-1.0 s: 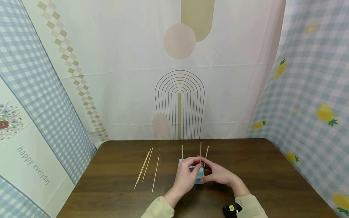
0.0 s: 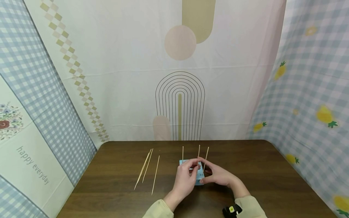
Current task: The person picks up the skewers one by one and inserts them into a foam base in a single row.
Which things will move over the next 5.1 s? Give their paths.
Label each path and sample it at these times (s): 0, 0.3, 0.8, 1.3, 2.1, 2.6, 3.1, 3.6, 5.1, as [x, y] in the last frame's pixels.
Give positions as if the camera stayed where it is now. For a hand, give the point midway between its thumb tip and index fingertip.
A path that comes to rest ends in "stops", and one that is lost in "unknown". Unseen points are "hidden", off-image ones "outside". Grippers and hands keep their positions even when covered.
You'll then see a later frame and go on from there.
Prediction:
left hand: [201, 164] [202, 166] [201, 167] [201, 166] [201, 166] [201, 166] [201, 165] [198, 168] [142, 171]

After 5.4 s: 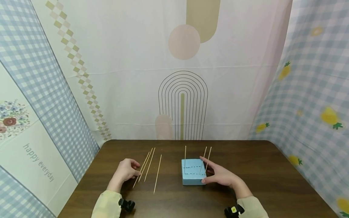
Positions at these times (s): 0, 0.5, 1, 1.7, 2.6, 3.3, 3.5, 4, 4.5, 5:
thin wooden skewer: [141, 169] [137, 170] [135, 171] [134, 164] [143, 150] [167, 155] [177, 157] [193, 161] [199, 161] [199, 161]
left hand: [141, 170] [136, 170] [134, 168] [134, 163] [145, 151] [170, 156] [179, 159] [196, 163] [201, 160] [201, 161]

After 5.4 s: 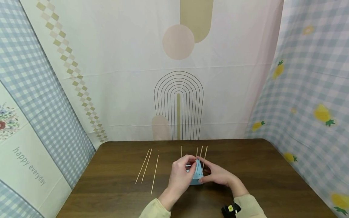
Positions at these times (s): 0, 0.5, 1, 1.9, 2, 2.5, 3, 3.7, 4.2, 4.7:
left hand: [198, 161] [198, 162] [198, 162] [198, 162] [198, 161] [196, 160] [187, 158] [158, 151] [144, 156] [141, 164]

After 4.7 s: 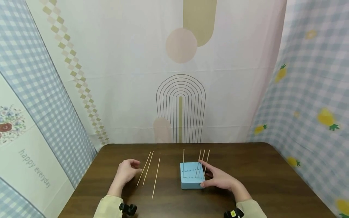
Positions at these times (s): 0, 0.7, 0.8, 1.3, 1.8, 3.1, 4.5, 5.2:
thin wooden skewer: [143, 168] [144, 169] [144, 169] [143, 169] [143, 169] [140, 170] [140, 169] [135, 157]
left hand: [142, 166] [144, 171] [143, 171] [140, 170] [140, 169] [138, 169] [138, 169] [139, 159]

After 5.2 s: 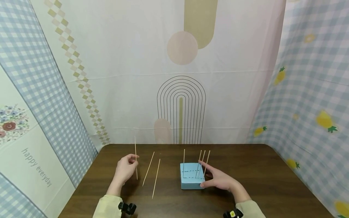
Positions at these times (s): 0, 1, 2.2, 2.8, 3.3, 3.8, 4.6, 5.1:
thin wooden skewer: [136, 157] [159, 145] [192, 159] [194, 164] stops
left hand: [139, 160] [166, 148] [197, 160] [197, 163] stops

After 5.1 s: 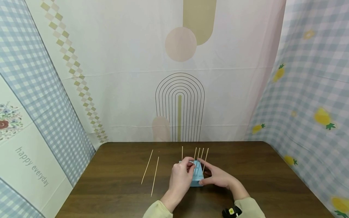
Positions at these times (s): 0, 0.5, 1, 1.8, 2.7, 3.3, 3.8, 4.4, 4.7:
left hand: [195, 163] [196, 163] [194, 161] [181, 148] [160, 155] [147, 162] [146, 165] stops

